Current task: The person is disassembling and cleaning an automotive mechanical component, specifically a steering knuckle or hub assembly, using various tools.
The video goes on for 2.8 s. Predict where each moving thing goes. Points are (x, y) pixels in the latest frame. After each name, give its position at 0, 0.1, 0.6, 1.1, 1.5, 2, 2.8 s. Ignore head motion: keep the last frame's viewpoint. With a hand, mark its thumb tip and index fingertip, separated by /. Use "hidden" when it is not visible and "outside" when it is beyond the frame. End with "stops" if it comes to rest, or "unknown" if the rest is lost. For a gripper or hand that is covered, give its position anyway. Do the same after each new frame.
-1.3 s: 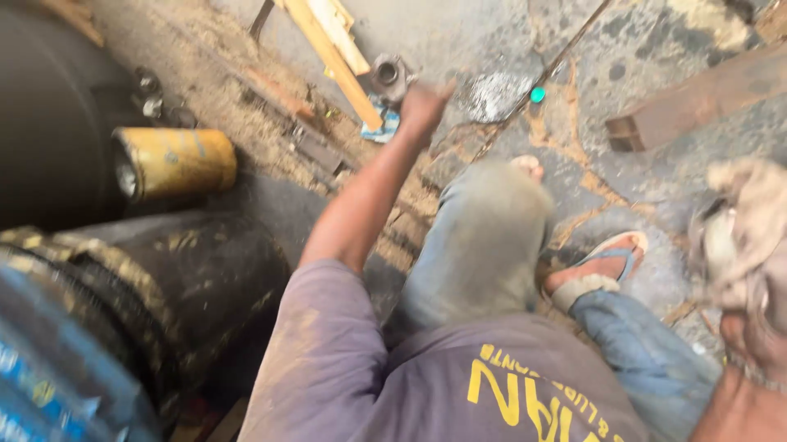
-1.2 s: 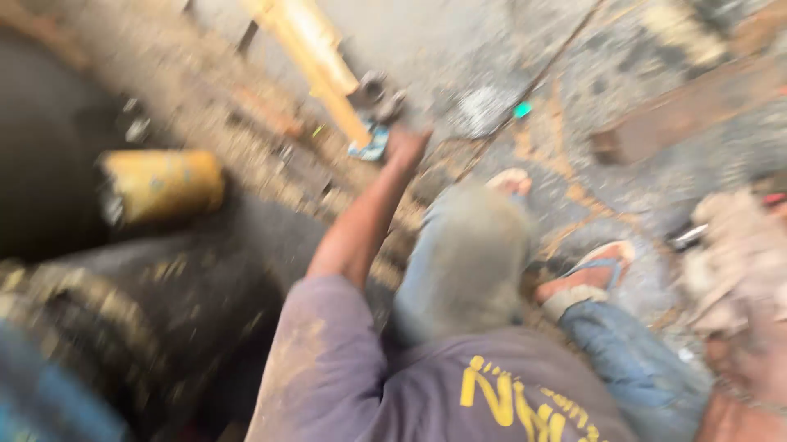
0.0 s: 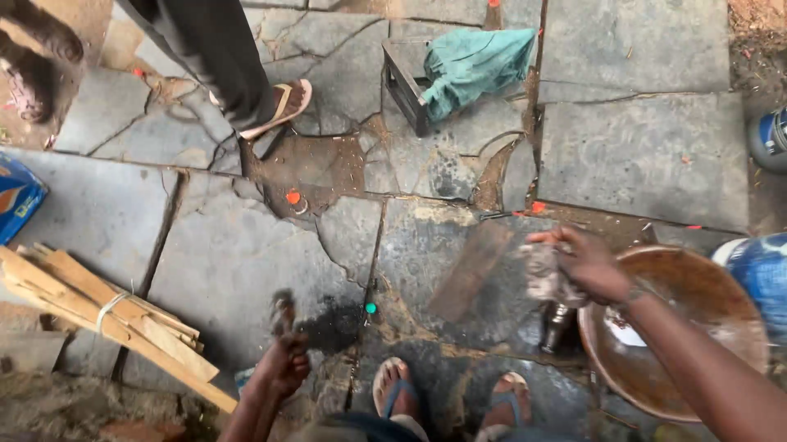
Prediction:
metal steering knuckle: (284, 319) (320, 300) outside hidden hidden hidden hidden
dirty beige rag: (547, 273) (533, 292) hidden hidden hidden hidden hidden
left hand: (302, 336)/(295, 341) (337, 334)/(335, 334) unknown
right hand: (546, 250)/(537, 246) (528, 261)/(522, 262) unknown

